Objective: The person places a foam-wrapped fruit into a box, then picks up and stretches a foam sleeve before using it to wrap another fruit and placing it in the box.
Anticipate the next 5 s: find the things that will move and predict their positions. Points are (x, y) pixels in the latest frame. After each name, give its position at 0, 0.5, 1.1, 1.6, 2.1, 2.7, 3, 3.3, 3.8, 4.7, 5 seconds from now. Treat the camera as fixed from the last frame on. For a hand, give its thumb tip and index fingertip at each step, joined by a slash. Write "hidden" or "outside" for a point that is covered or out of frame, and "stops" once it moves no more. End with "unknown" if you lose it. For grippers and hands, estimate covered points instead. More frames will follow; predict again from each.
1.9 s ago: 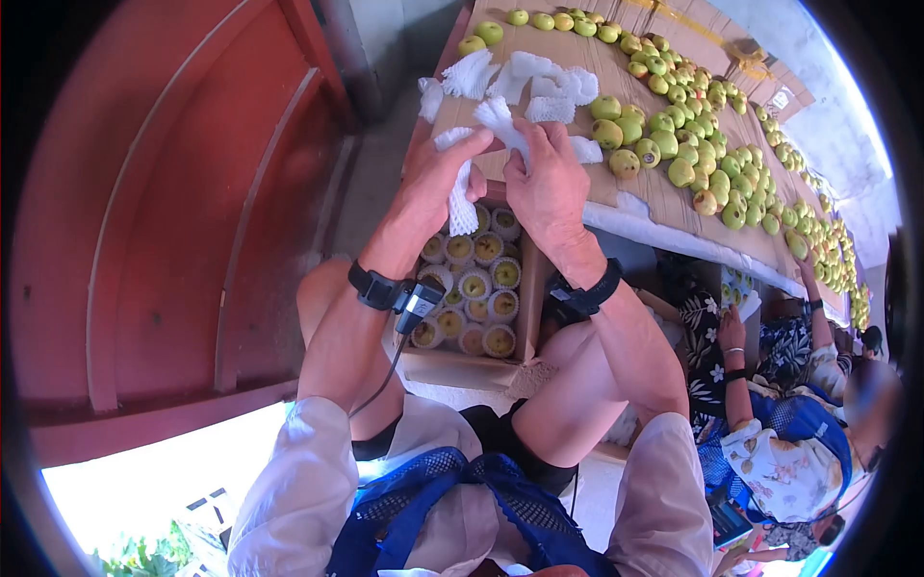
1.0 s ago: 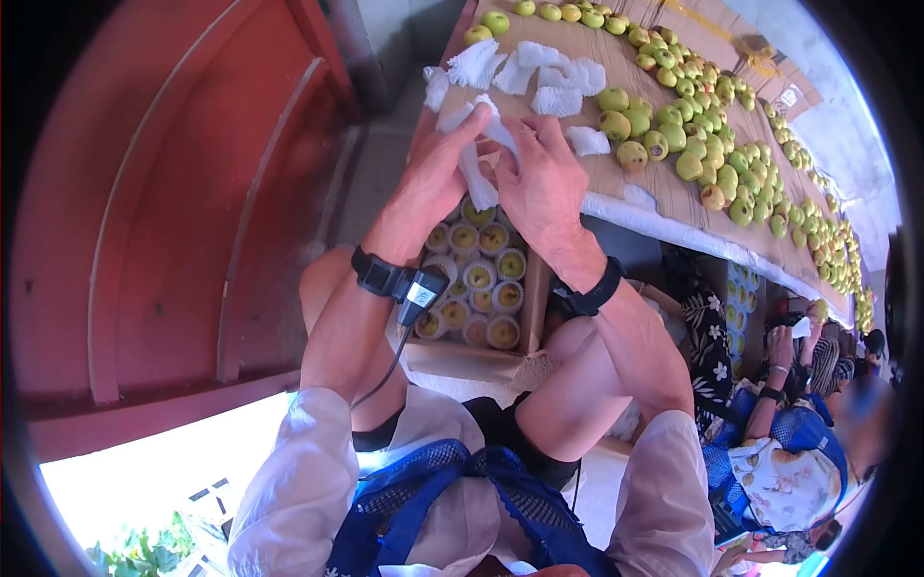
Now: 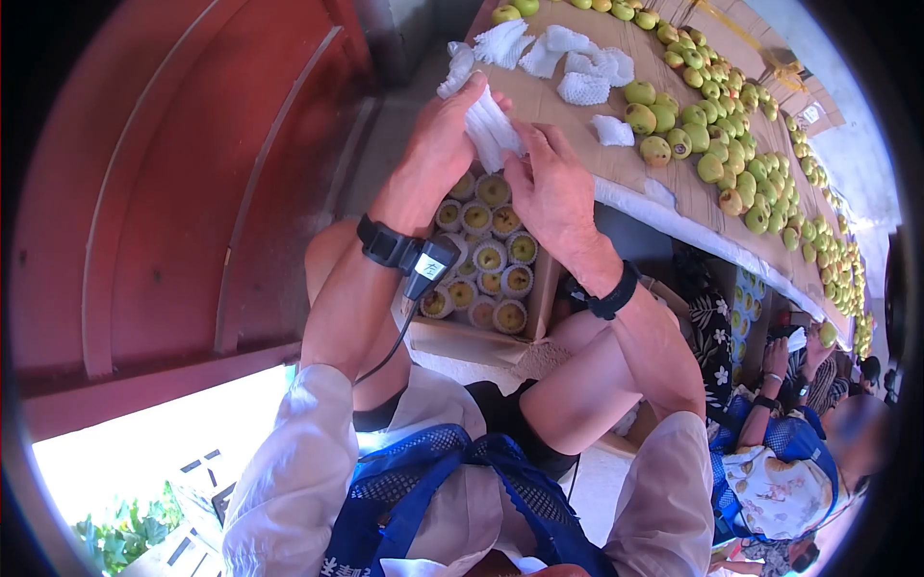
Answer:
bundle of white foam sleeves: (489, 125) (489, 121) (506, 122) (504, 122) (505, 125) (498, 126) (506, 128) (510, 98) (505, 93) (529, 90) (556, 83)
left hand: (478, 78)/(492, 82) (471, 71)/(491, 77) (501, 77)/(510, 72) (496, 80)/(506, 84) (500, 85)/(507, 86) (492, 72)/(496, 76) (513, 88)/(500, 87) (532, 92)/(518, 95) (521, 93)/(502, 87) (521, 88)/(514, 91) (539, 89)/(526, 90)
right hand: (515, 159)/(521, 128) (531, 151)/(527, 133) (503, 152)/(531, 119) (503, 161)/(526, 130) (505, 166)/(525, 126) (505, 170)/(517, 134) (493, 170)/(518, 121) (490, 162)/(511, 116) (505, 148)/(511, 108) (552, 141)/(550, 116) (581, 148)/(579, 127)

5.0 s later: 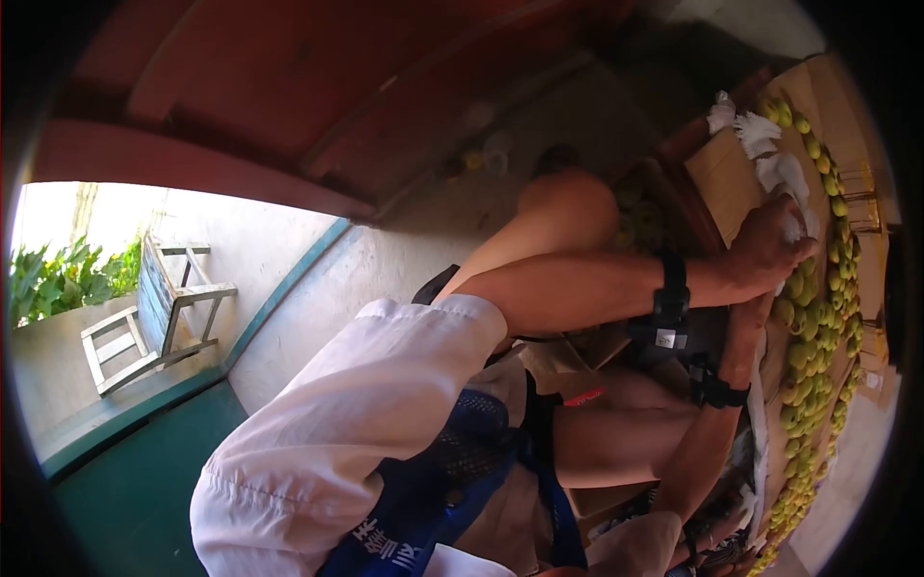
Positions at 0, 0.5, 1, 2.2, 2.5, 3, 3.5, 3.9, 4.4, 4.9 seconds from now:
bundle of white foam sleeves: (793, 226) (801, 232) (792, 218) (739, 348) (735, 350) (709, 355) (693, 398) (697, 415) (727, 405) (667, 408)
left hand: (808, 248)/(797, 233) (812, 252)/(798, 231) (811, 238)/(797, 224) (777, 363)/(756, 378) (751, 384)/(741, 391) (690, 358)/(708, 345) (697, 379)/(733, 383) (709, 415)/(729, 404) (736, 406)/(746, 385) (662, 391)/(673, 383)
right hand: (752, 269)/(761, 251) (740, 283)/(761, 269) (766, 251)/(768, 239) (764, 339)/(773, 324) (756, 343)/(764, 328) (721, 370)/(721, 359) (681, 407)/(667, 398) (693, 415)/(695, 401) (732, 413)/(745, 431) (652, 421)/(644, 419)

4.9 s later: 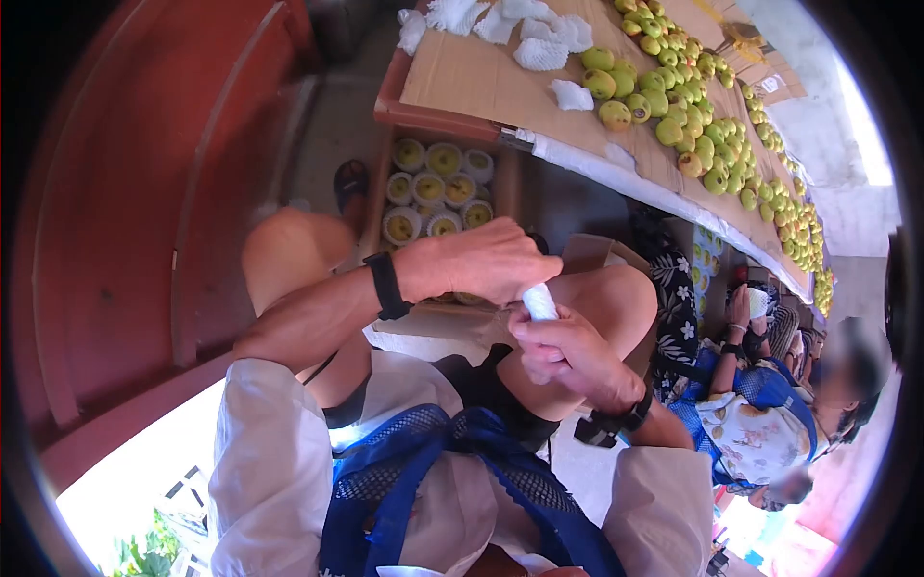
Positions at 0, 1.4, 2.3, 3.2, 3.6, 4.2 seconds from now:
bundle of white foam sleeves: (539, 300) (397, 31) (415, 41) (374, 36) (438, 32) outside
white foam net sleeve: (570, 95) (570, 95) (570, 95) (575, 61) (602, 46) (631, 60)
left hand: (528, 288)/(531, 273) outside/(426, 4) (444, 8)/(442, 13) (405, 8)/(400, 12) (464, 31)/(460, 25) (503, 9)/outside
right hand: (522, 328)/(517, 331) (470, 132)/(464, 98) (596, 102)/(602, 82) (581, 72)/(584, 66) (610, 67)/(609, 58) (636, 80)/(628, 67)

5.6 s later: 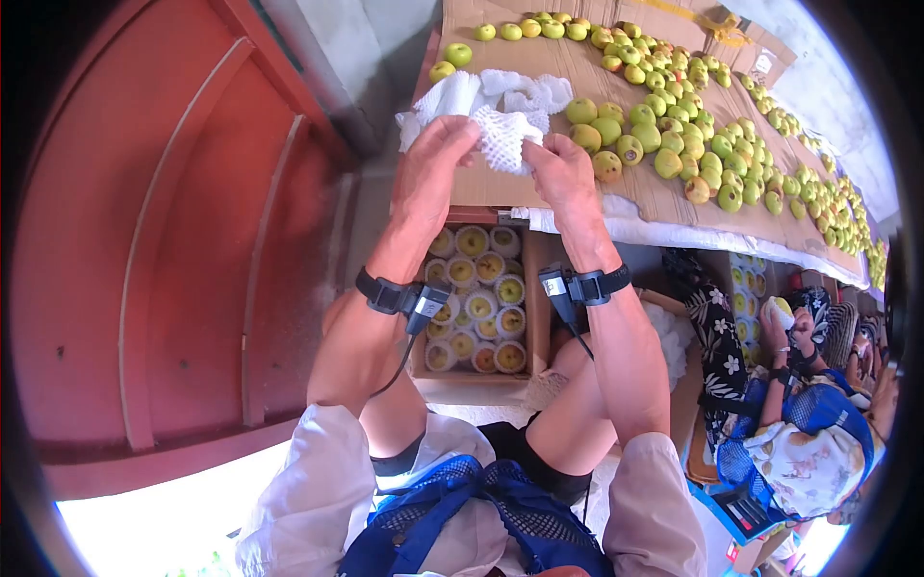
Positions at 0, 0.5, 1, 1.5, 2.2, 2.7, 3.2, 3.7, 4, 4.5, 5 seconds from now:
white foam net sleeve: (505, 140) (476, 152) (469, 141) (482, 144) (478, 154) (470, 159) (455, 152) (455, 160) (469, 170) (495, 162) (465, 169)
left hand: (472, 127)/(477, 126) (467, 142)/(470, 136) (468, 155)/(473, 136) (458, 165)/(464, 147) (472, 163)/(474, 147) (446, 155)/(450, 146) (430, 151)/(435, 144) (418, 151)/(418, 148) (442, 160)/(442, 156) (457, 160)/(446, 141) (451, 156)/(455, 141)
right hand: (518, 146)/(532, 162) (509, 141)/(532, 134) (482, 170)/(493, 141) (519, 146)/(514, 143) (505, 144)/(510, 135) (499, 160)/(509, 130) (482, 166)/(497, 129) (511, 174)/(504, 146) (516, 152)/(521, 127) (500, 171)/(506, 162) (484, 166)/(498, 163)

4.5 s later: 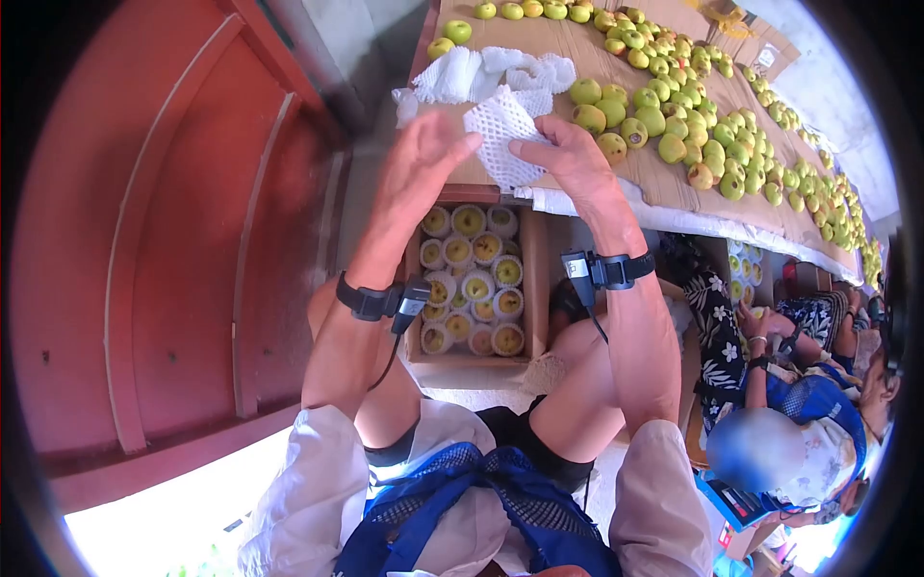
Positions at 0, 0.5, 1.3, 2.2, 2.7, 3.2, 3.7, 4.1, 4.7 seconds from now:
white foam net sleeve: (505, 138) (473, 144) (468, 146) (465, 147) (467, 160) (453, 169) (432, 173) (423, 178) (423, 185)
left hand: (466, 135)/(453, 116) (459, 131)/(462, 116) (463, 141)/(471, 128) (445, 120)/(467, 109) (459, 119)/(489, 125) (433, 110)/(455, 128) (406, 98)/(427, 114) (390, 108)/(411, 123) (400, 112)/(418, 131)
right hand: (510, 148)/(514, 140) (492, 143)/(506, 140) (489, 163)/(499, 144) (481, 157)/(472, 156) (472, 177)/(457, 183) (459, 198)/(457, 212) (450, 184)/(447, 201) (529, 122)/(528, 127) (548, 72)/(541, 72)

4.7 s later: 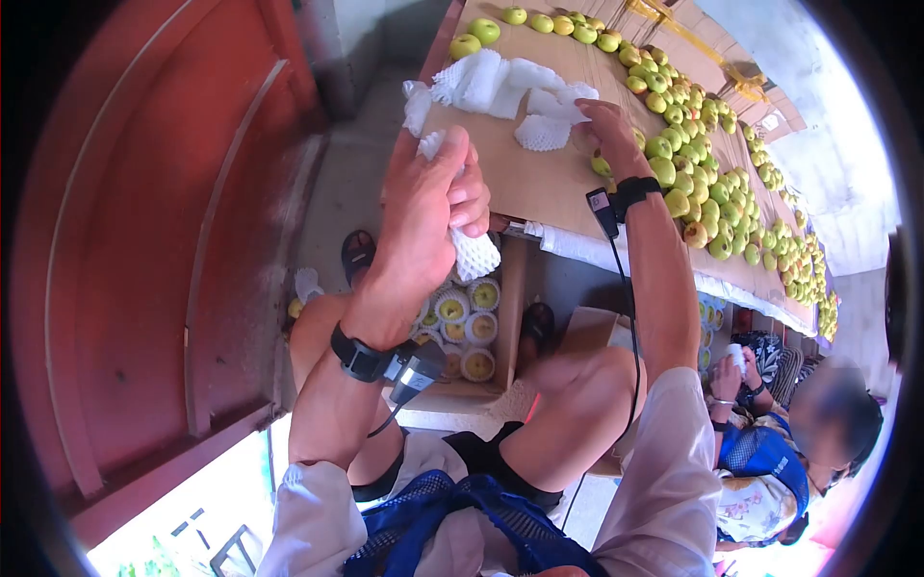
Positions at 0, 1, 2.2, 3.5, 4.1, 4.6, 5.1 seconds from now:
white foam net sleeve: (465, 231) (459, 158) (454, 211) (465, 204) (478, 249) (494, 263) (498, 257)
white foam net sleeve: (575, 101) (540, 137) (535, 182) (550, 178) (550, 183) (562, 192) (557, 185)
left hand: (454, 129)/(472, 160) (511, 156)/(497, 140) (483, 152)/(484, 148) (518, 182)/(506, 173) (518, 190)/(517, 187) (529, 200)/(534, 200) (515, 186)/(524, 183)
right hand: (588, 107)/(576, 102) (568, 161)/(571, 134) (578, 167)/(557, 169) (550, 201)/(551, 176) (568, 193)/(557, 172) (583, 198)/(574, 174) (566, 203)/(560, 183)

